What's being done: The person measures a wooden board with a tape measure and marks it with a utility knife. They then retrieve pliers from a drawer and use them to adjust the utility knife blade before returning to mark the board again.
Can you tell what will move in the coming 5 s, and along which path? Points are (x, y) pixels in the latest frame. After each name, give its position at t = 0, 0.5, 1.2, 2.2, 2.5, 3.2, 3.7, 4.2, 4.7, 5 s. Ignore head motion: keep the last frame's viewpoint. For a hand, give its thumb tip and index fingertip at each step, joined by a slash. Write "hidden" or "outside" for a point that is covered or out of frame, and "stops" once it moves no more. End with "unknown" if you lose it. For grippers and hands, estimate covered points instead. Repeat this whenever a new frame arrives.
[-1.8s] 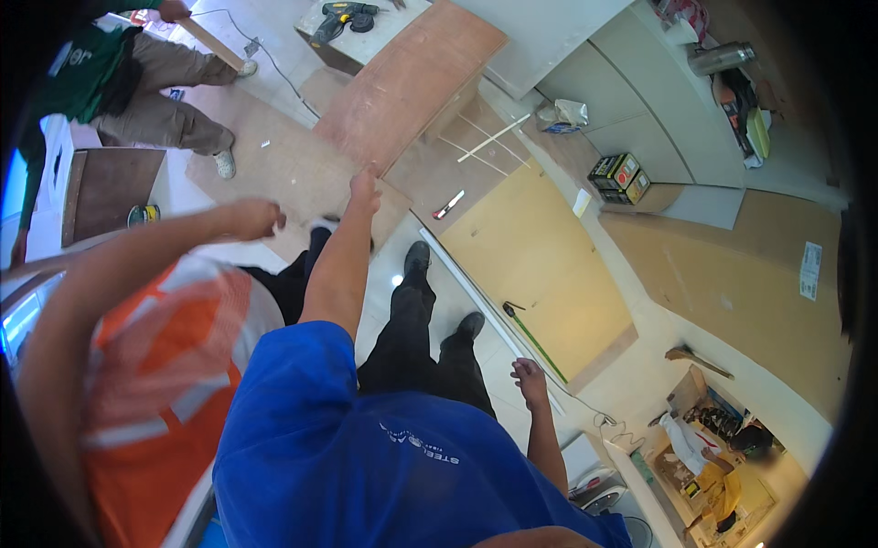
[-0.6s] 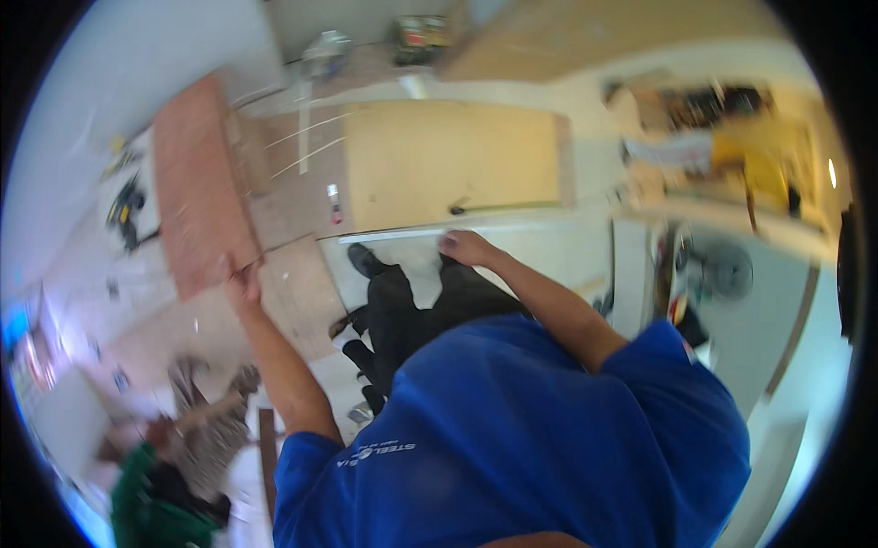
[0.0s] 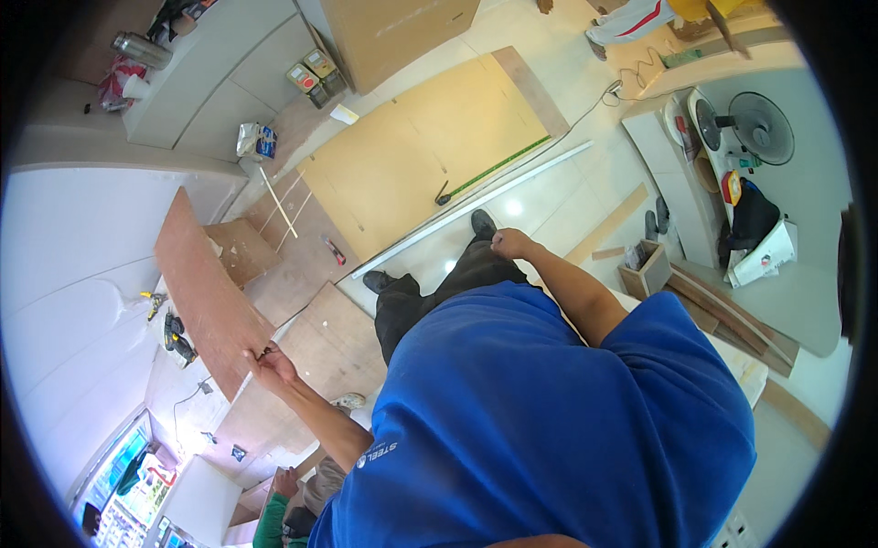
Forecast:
reddish-brown plywood board: (210, 295) (408, 203) (526, 163) (509, 103) (506, 105) (499, 111) stops
left hand: (244, 354)/(242, 341) (392, 261)/(389, 255) (535, 181)/(533, 185) (542, 135)/(536, 133) (542, 142)/(542, 140) (491, 163)/(483, 159) (501, 162)/(493, 161) (510, 166)/(502, 168) (511, 163)/(509, 161) (510, 161)/(510, 159)
right hand: (490, 248)/(495, 247) (527, 251)/(523, 244) (632, 219)/(632, 220) (599, 137)/(598, 142) (543, 120)/(541, 122) (534, 128)/(530, 124) (534, 129)/(532, 123) (532, 142)/(532, 136) stops

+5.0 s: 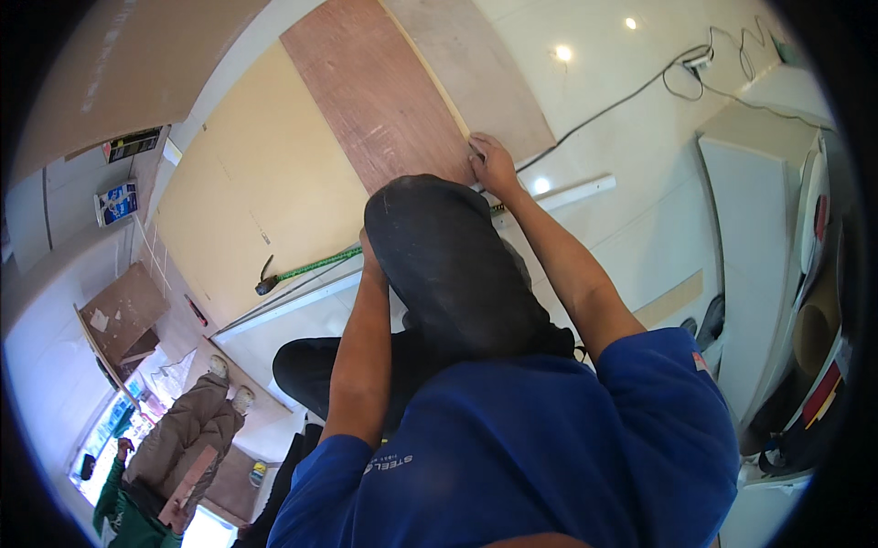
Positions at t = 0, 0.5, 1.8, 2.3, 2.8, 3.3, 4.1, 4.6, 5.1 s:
reddish-brown plywood board: (377, 93) (380, 97) (378, 95) (374, 87) (374, 91) (377, 95) (393, 102) (377, 100) (383, 83)
left hand: (390, 215)/(396, 208) (394, 213)/(400, 207) (418, 197)/(407, 195) (395, 211)/(394, 205) (396, 214)/(392, 209) (396, 207)/(401, 208) (404, 224)/(407, 226) (409, 198)/(396, 195) (409, 183)/(404, 180)
right hand: (474, 156)/(472, 141) (475, 155)/(471, 139) (496, 138)/(492, 127) (473, 156)/(475, 131) (474, 159)/(472, 133) (483, 129)/(485, 129) (485, 143)/(490, 121) (477, 152)/(456, 126) (489, 153)/(465, 120)

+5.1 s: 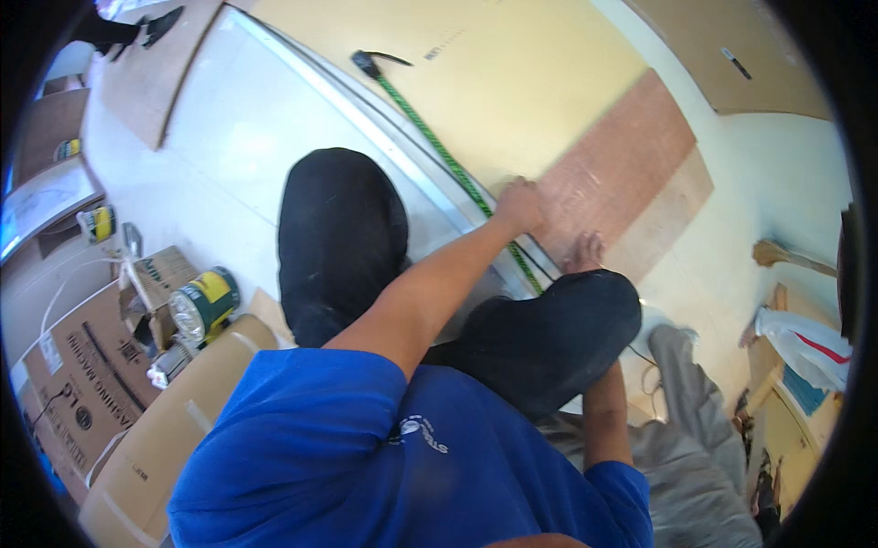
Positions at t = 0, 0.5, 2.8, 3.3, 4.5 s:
reddish-brown plywood board: (617, 167) (634, 150) stops
red and black utility knife: outside outside outside outside (543, 67)
left hand: (538, 209)/(533, 200) (416, 43)/(406, 39) (279, 57)/(275, 56) outside (496, 83)/(493, 74)
right hand: (564, 262)/(585, 234) (571, 257)/(584, 235) (487, 69)/(522, 40) (473, 74)/(517, 47) (612, 144)/(634, 140)

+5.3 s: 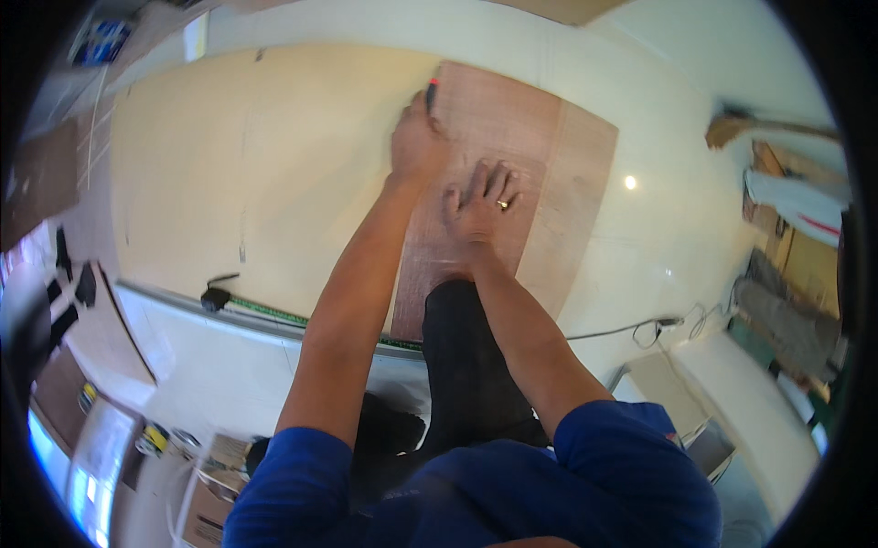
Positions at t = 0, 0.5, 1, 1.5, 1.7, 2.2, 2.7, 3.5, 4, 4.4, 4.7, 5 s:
red and black utility knife: (431, 96) (403, 198) (408, 242) (403, 198) (392, 121) (424, 86) (430, 83) (423, 115) (417, 135) (408, 180) (401, 215) (397, 247)
left hand: (429, 119)/(419, 94) (394, 213)/(389, 206) (388, 228)/(383, 214) (392, 210)/(386, 200) (400, 136)/(385, 116) (438, 105)/(426, 86) (434, 102)/(431, 85) (428, 130)/(422, 111) (425, 150)/(417, 131) (420, 194)/(409, 168) (414, 225)/(403, 200) (410, 252)/(399, 227)
right hand: (450, 188)/(483, 161) (443, 187)/(476, 158) (438, 173)/(469, 146) (446, 184)/(476, 160) (452, 187)/(487, 161) (458, 185)/(493, 160) (456, 185)/(492, 160) (455, 183)/(490, 157) stops

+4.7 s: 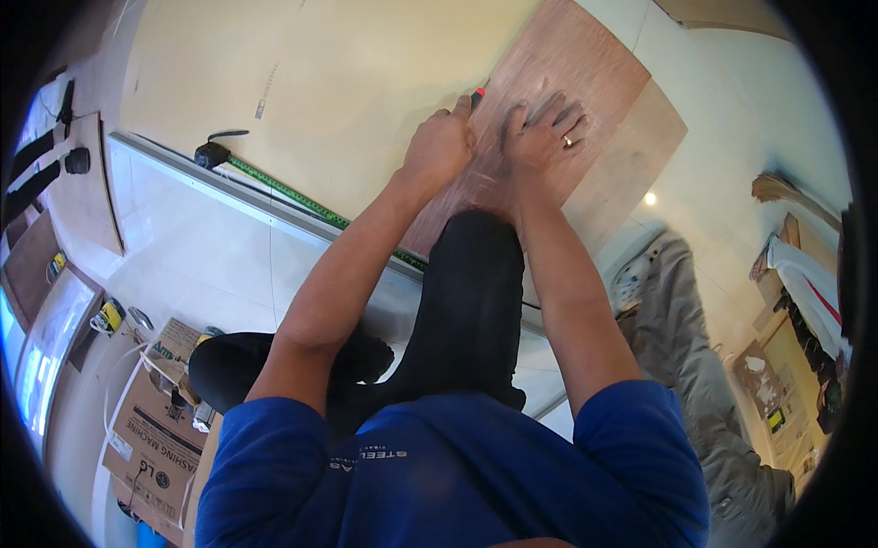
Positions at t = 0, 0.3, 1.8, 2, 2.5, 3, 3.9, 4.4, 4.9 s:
red and black utility knife: (475, 99) (462, 124) (409, 224) (409, 223) (397, 242) (389, 256) (533, 2) outside (540, 5)
left hand: (466, 129)/(462, 100) (453, 155)/(449, 126) (403, 252)/(399, 227) (404, 249)/(399, 223) (393, 267)/(389, 241) (384, 282)/(381, 258) (525, 20)/(518, 5) (535, 13)/(531, 1) (533, 23)/(530, 12)

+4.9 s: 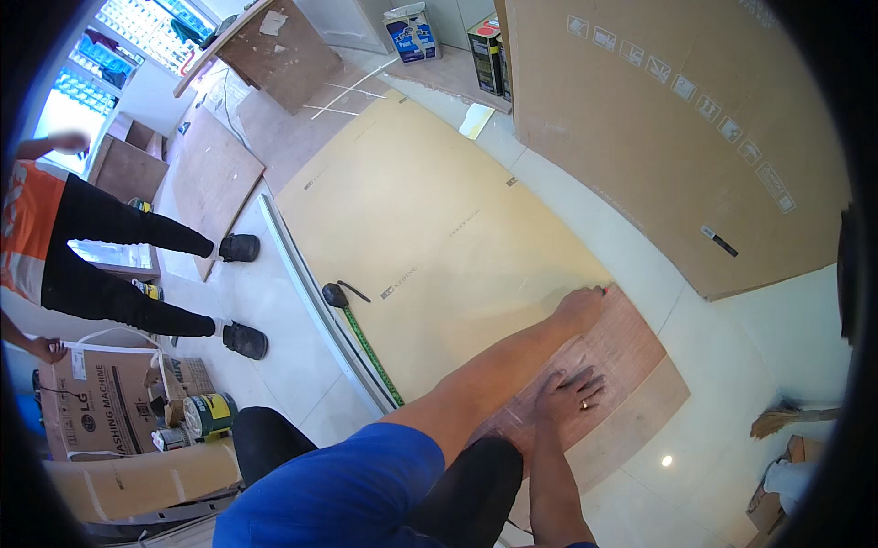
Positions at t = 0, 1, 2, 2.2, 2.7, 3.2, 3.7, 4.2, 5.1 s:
red and black utility knife: (602, 290) (588, 302) (599, 287) (601, 286) (601, 289) (582, 312) (563, 331) (554, 336) (561, 328)
left hand: (592, 305)/(594, 295) (578, 316)/(579, 304) (590, 299)/(591, 286) (592, 299)/(591, 289) (591, 302)/(591, 297) (569, 328)/(576, 311) (551, 350)/(557, 326) (541, 353)/(547, 333) (547, 347)/(551, 328)

